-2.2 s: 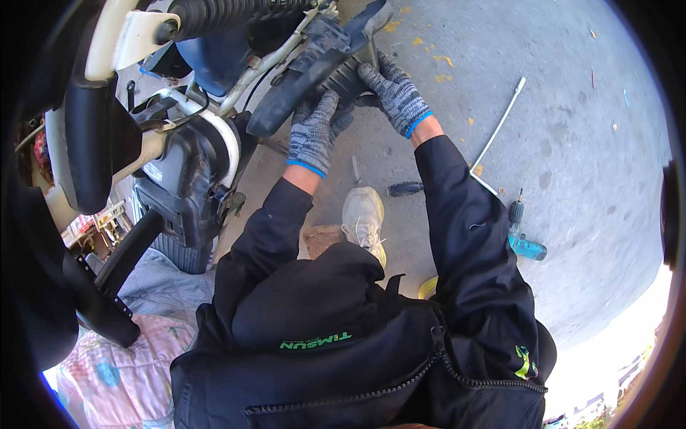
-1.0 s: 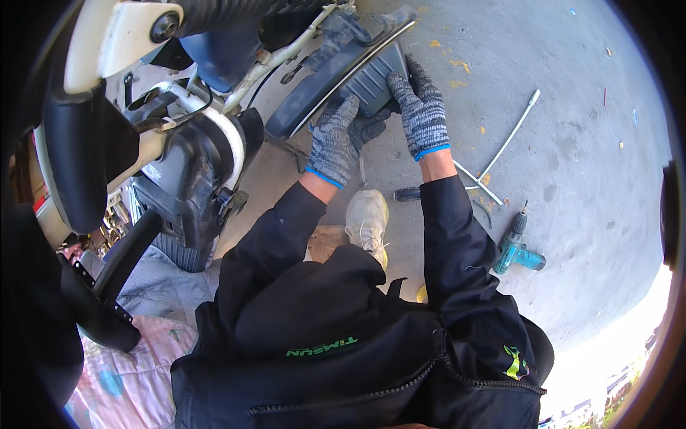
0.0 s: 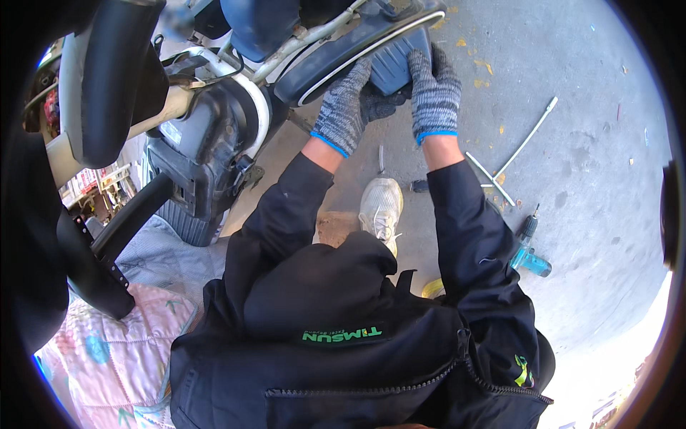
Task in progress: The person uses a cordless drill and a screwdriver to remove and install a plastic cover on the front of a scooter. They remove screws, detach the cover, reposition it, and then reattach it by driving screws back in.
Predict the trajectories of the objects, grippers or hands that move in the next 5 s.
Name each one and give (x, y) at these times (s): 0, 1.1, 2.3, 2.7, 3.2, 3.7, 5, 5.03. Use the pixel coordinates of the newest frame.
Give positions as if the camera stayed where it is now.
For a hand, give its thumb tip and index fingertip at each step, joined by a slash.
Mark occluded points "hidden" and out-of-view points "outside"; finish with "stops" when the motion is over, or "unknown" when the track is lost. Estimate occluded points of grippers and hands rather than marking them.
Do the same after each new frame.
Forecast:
black plastic scooter cover with white trim: (367, 55) (364, 53) (388, 82) (407, 81) (416, 92) (421, 109) (371, 60) (372, 60)
left hand: (369, 64)/(383, 63) (364, 65)/(374, 63) (381, 107)/(371, 85) (406, 108)/(398, 90) (406, 123)/(402, 103) (387, 136)/(380, 113) (387, 85)/(391, 77) (386, 85)/(390, 76)
right hand: (417, 53)/(424, 46) (407, 50)/(419, 36) (436, 74)/(425, 64) (444, 73)/(439, 63) (456, 81)/(450, 73) (473, 86)/(457, 79) (422, 62)/(428, 48) (421, 62)/(428, 48)

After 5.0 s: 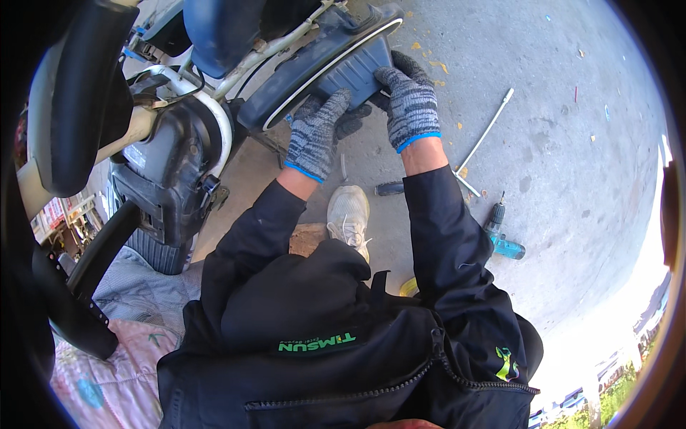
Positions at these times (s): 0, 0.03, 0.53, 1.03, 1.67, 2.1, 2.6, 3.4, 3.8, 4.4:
black plastic scooter cover with white trim: (330, 70) (330, 69) (329, 63) (334, 63) (331, 66) (335, 67) (342, 71) (316, 49) (317, 40) (309, 34)
left hand: (347, 93)/(349, 85) (346, 92)/(348, 84) (340, 89)/(340, 78) (327, 81)/(330, 74) (328, 96)/(326, 81) (319, 115)/(321, 96) (321, 114)/(325, 95) (317, 74)/(323, 71) (309, 62)/(314, 58) (287, 54)/(299, 51)
right hand: (380, 67)/(385, 53) (379, 67)/(385, 53) (376, 64)/(385, 54) (413, 52)/(401, 54) (374, 49)/(369, 38) (384, 58)/(372, 48) (390, 63)/(373, 52) (356, 30)/(359, 30) (369, 25)/(370, 23) (356, 34)/(368, 25)

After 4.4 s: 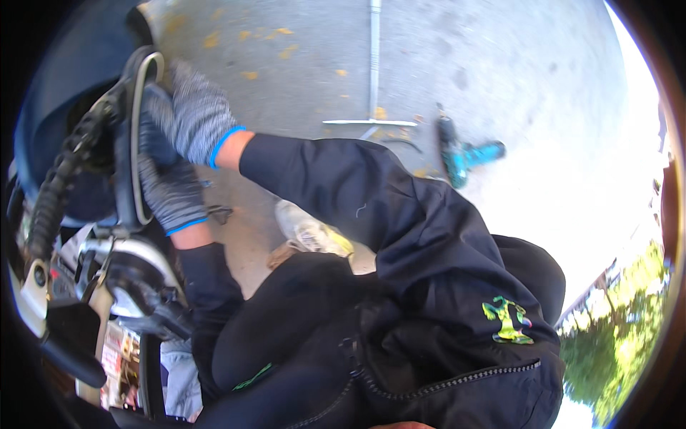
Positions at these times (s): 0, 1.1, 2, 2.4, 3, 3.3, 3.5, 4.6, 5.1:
black plastic scooter cover with white trim: (137, 131) (141, 134) (141, 134) (141, 134) (141, 134) (141, 134) (141, 134) (144, 120) (143, 117)
teal cordless drill: (458, 154) (600, 240) (513, 165) (317, 111) (322, 157) (319, 181) (311, 168) (254, 155) (253, 153)
small metal screw: hidden hidden hidden hidden (206, 162) (217, 161) (214, 160) (182, 125) (182, 126)
left hand: (144, 151)/(155, 132) (384, 150)/(391, 130) (414, 132)/(418, 120) (169, 161)/(171, 146) (187, 179)/(193, 156) (200, 171)/(203, 151) (202, 169)/(204, 151) (166, 153)/(134, 120) (165, 143)/(134, 114)
right hand: (163, 98)/(172, 72) (577, 249)/(576, 216) (503, 189)/(503, 184) (307, 157)/(291, 130) (318, 205)/(303, 187) (323, 202)/(306, 185) (312, 201)/(297, 187) (257, 188)/(239, 176) (254, 181)/(237, 172)

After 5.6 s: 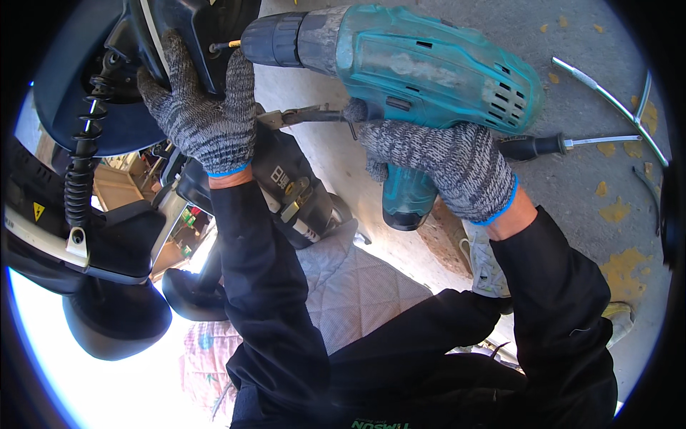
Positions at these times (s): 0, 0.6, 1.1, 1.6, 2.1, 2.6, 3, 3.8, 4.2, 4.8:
black plastic scooter cover with white trim: (193, 38) (191, 37) (198, 37) (197, 33) (199, 32) (201, 32) (203, 32) (198, 31) (208, 29) (221, 26)
teal cordless drill: (416, 73) (398, 93) (394, 96) (397, 89) (399, 83) (401, 77) (398, 73) (363, 96) (391, 57) hidden
black-handled screwdriver: (542, 146) (542, 146) (542, 146) (542, 146) (542, 146) (542, 146) (542, 146) (542, 146) (542, 146) (564, 133)

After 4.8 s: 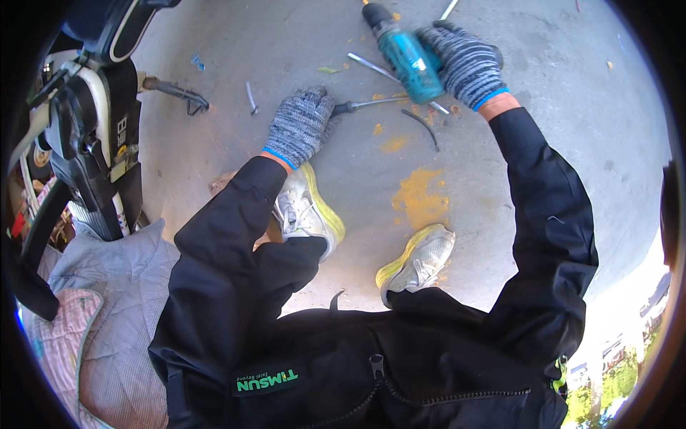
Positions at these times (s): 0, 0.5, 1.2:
teal cordless drill: (407, 59) (470, 133) (473, 258)
black-handled screwdriver: (349, 106) (345, 85) (463, 250)
metal T-handle socket wrench: (442, 16) (473, 141) (476, 238)
left hand: (332, 124)/(327, 101) (324, 109)/(325, 99) (448, 268)/(441, 264)
right hand: (435, 59)/(424, 31) (491, 147)/(494, 131) (449, 260)/(466, 258)

